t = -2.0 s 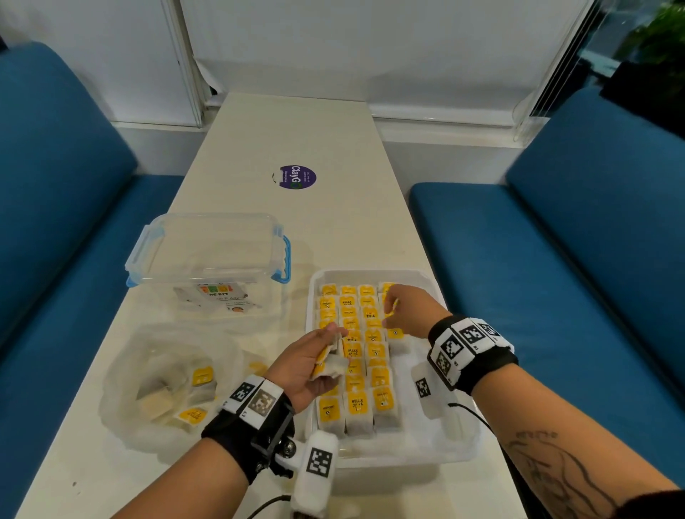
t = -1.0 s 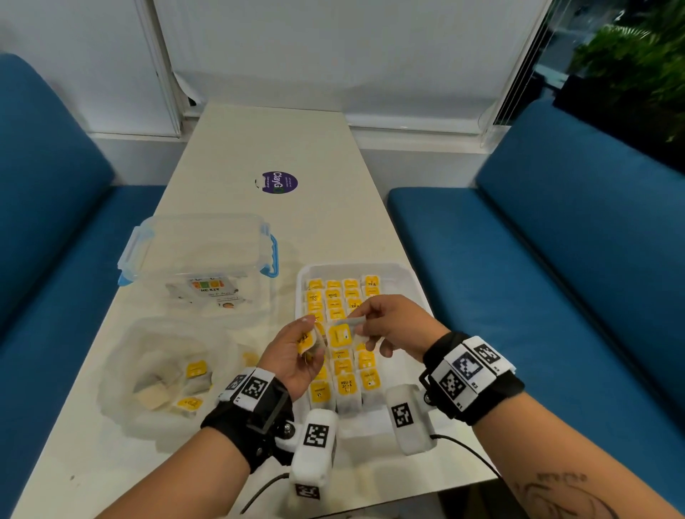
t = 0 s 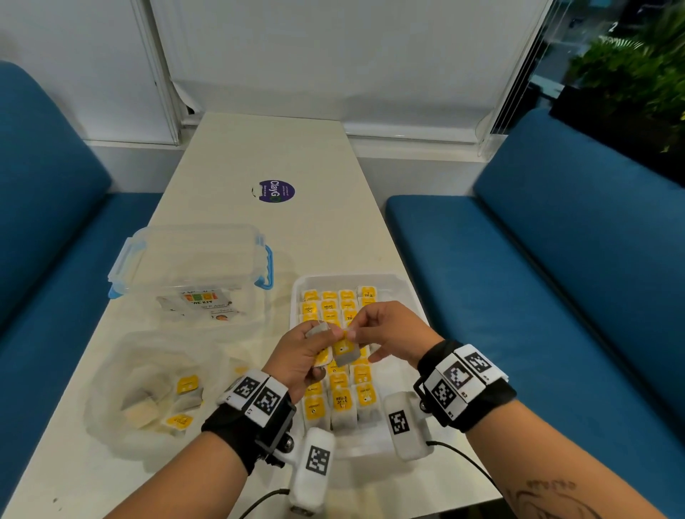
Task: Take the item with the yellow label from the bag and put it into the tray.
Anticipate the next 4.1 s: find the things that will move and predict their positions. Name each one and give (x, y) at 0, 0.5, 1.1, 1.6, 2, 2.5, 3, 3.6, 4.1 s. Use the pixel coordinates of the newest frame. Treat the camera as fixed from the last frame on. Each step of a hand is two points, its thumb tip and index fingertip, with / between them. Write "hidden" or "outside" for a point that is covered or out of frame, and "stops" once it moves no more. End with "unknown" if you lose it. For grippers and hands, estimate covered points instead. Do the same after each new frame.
bunch of yellow-label tea bags: (320, 345) (301, 344) (302, 347) (300, 352) (303, 354) (315, 344) (316, 340) (317, 353) (320, 344)
yellow-label tea bag: (345, 349) (362, 300) (382, 345) (380, 347) (378, 346) hidden hidden hidden (376, 350)
yellow-label tea bag: hidden hidden hidden hidden hidden hidden (324, 351) (336, 323) (352, 306)
left hand: (340, 329)/(336, 331) (306, 318)/(305, 326) (308, 321)/(306, 325) (306, 324)/(306, 330) (308, 325)/(311, 330) (315, 318)/(324, 317) (311, 318)/(329, 318) (319, 322)/(333, 326) (322, 325)/(326, 327)
right hand: (345, 334)/(350, 334) (373, 292)/(374, 295) (391, 333)/(388, 337) (386, 335)/(387, 333) (382, 337)/(386, 339) (313, 346)/(327, 335) (330, 359)/(331, 342) (343, 330)/(344, 322) (355, 305)/(361, 304)

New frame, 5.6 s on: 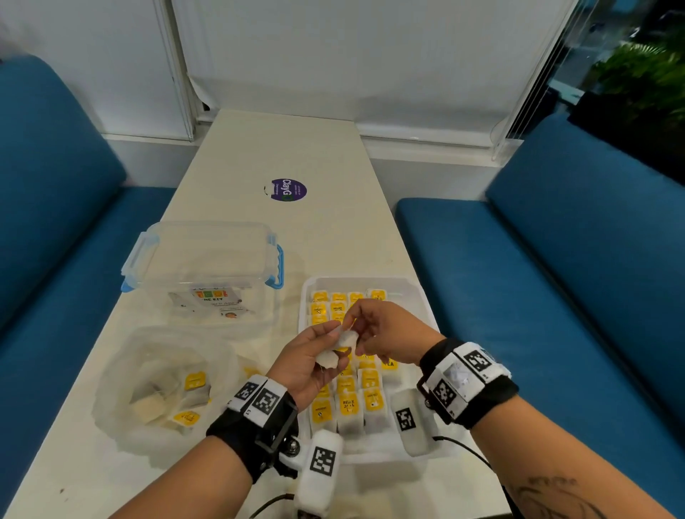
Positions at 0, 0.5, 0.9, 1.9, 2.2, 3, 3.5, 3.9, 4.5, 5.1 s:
bunch of yellow-label tea bags: (327, 357) (328, 378) (333, 388) hidden hidden hidden hidden hidden hidden hidden
yellow-label tea bag: (346, 344) (359, 355) (362, 364) (396, 384) (394, 379) (393, 380) (392, 380) (392, 380) hidden hidden
yellow-label tea bag: hidden hidden hidden (319, 363) (320, 364) (336, 366) (375, 350) (406, 382) (394, 393) (376, 396)
left hand: (338, 331)/(342, 324) (347, 343)/(351, 344) (360, 365)/(357, 349) (326, 343)/(333, 335) (325, 344)/(333, 335) (336, 353)/(355, 336) (329, 348)/(337, 337) (300, 376)/(315, 337) (300, 378)/(317, 343) (255, 339)/(262, 311)
right hand: (360, 350)/(346, 332) (346, 340)/(352, 338) (343, 346)/(347, 322) (402, 379)/(401, 380) (395, 374)/(407, 375) (338, 367)/(341, 357) (383, 338)/(382, 334) (408, 369)/(400, 369) (395, 374)/(396, 375) (319, 328)/(330, 324)

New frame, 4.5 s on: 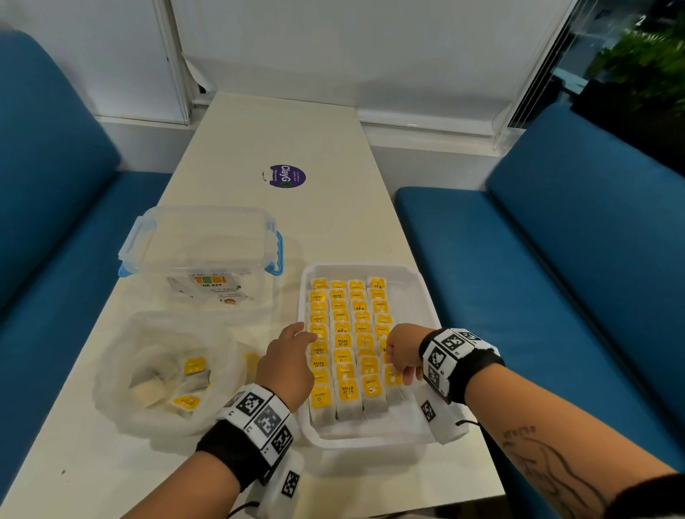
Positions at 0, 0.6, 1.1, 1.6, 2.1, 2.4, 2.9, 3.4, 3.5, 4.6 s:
bunch of yellow-label tea bags: hidden hidden hidden hidden hidden (161, 380) (205, 292) (306, 313) (314, 310) (331, 317)
left hand: (300, 364)/(317, 329) (255, 325)/(262, 297) (128, 389)/(142, 353) (92, 402)/(128, 349) (94, 400)/(124, 346) (113, 396)/(130, 343) (138, 278)/(157, 266) (304, 277)/(324, 271) (319, 282)/(329, 281) (349, 304)/(339, 291)
right hand: (394, 361)/(395, 362) (320, 314)/(330, 311) (172, 373)/(159, 366) (189, 396)/(192, 362) (192, 388)/(201, 379) (159, 365)/(152, 363) (206, 275)/(210, 264) (297, 288)/(304, 282) (315, 287)/(319, 279) (368, 315)/(378, 284)

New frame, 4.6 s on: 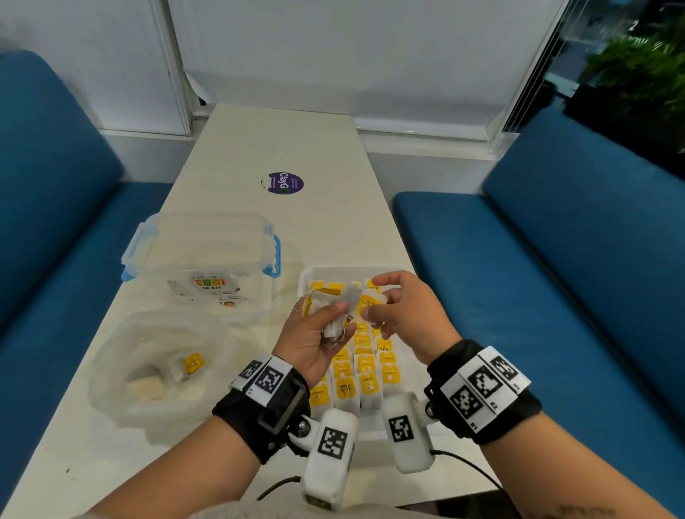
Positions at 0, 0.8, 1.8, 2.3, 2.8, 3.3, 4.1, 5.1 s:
bunch of yellow-label tea bags: (326, 315) (299, 328) (315, 333) (314, 336) (314, 337) (332, 330) (333, 344) (327, 328)
yellow-label tea bag: (366, 305) (396, 374) (396, 396) stops
left hand: (344, 302)/(334, 289) (310, 310)/(306, 308) (324, 317)/(325, 315) (323, 319)/(324, 317) (322, 316)/(325, 316) (329, 301)/(354, 314) (338, 311)/(353, 314) (348, 338)/(343, 312)
right hand: (362, 312)/(371, 282) (400, 363)/(391, 361) (401, 385)/(410, 385) (398, 384)/(399, 378) (393, 379)/(406, 371) (359, 318)/(349, 318) (335, 348)/(342, 336) (347, 330)/(342, 323)

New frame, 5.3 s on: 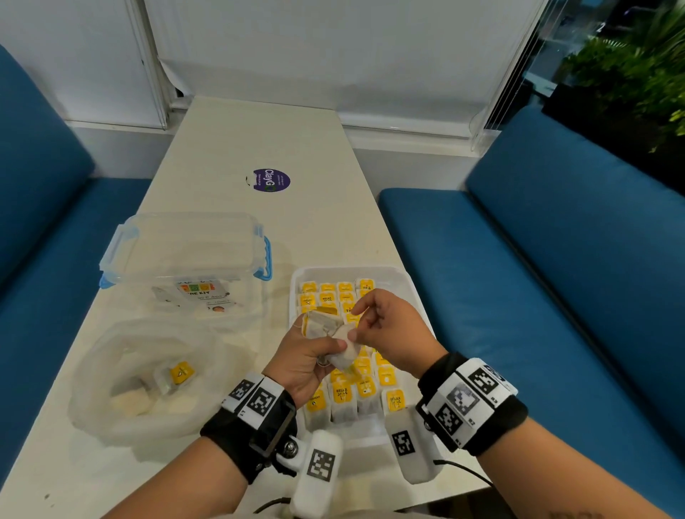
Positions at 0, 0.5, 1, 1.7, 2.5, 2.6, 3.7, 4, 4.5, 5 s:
bunch of yellow-label tea bags: (322, 330) (318, 322) (315, 320) (318, 319) (308, 324) (303, 325) (298, 344) (313, 344) (332, 342) (318, 332)
yellow-label tea bag: (345, 349) (345, 337) (338, 332) (337, 338) (359, 332) (363, 324) (373, 412) stops
left hand: (344, 344)/(338, 315) (340, 335)/(334, 311) (332, 325)/(327, 300) (337, 330)/(324, 300) (325, 309)/(318, 303) (316, 309)/(311, 307) (311, 327)/(307, 325) (312, 319)/(322, 323) (338, 326)/(342, 319) (337, 324)/(337, 304)
right hand: (347, 331)/(352, 315) (362, 342)/(350, 330) (354, 363)/(353, 362) (363, 330)/(356, 307) (362, 312)/(370, 318) (367, 322)/(375, 327) (368, 400)/(376, 389) (367, 335)/(367, 335) (343, 305)/(349, 321) (328, 327)/(336, 322)

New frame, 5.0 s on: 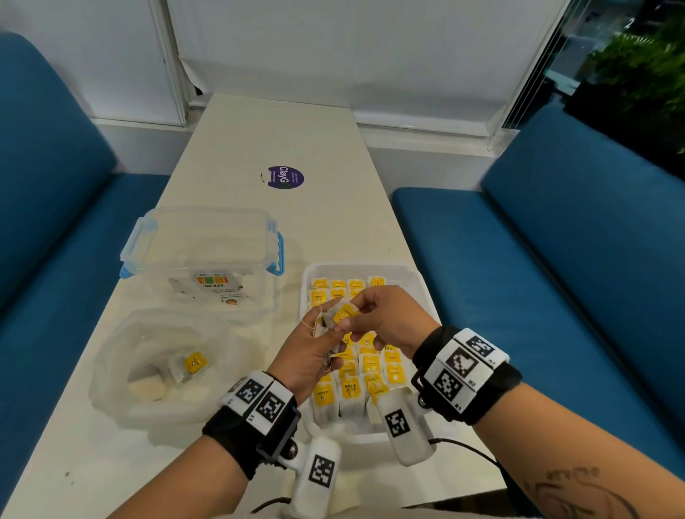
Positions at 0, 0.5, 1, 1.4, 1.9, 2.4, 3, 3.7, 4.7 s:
bunch of yellow-label tea bags: (329, 327) (304, 333) (305, 332) (304, 336) (313, 337) (324, 340) (315, 338) (302, 337) (301, 332)
yellow-label tea bag: (342, 314) (368, 346) (362, 421) (355, 407) stops
yellow-label tea bag: hidden hidden hidden hidden hidden hidden (329, 338) (360, 321) (332, 414)
left hand: (348, 320)/(348, 300) (312, 312)/(314, 300) (314, 314)/(315, 301) (315, 318)/(317, 305) (321, 320)/(325, 306) (328, 320)/(336, 307) (322, 320)/(335, 311) (314, 326)/(318, 315) (305, 320)/(317, 311)
right hand: (339, 322)/(347, 318) (366, 333)/(369, 338) (365, 405)/(361, 405) (354, 386)/(359, 380) (356, 396)/(369, 387) (337, 320)/(340, 309) (334, 337)/(323, 323) (363, 310)/(358, 314) (341, 374)/(352, 385)

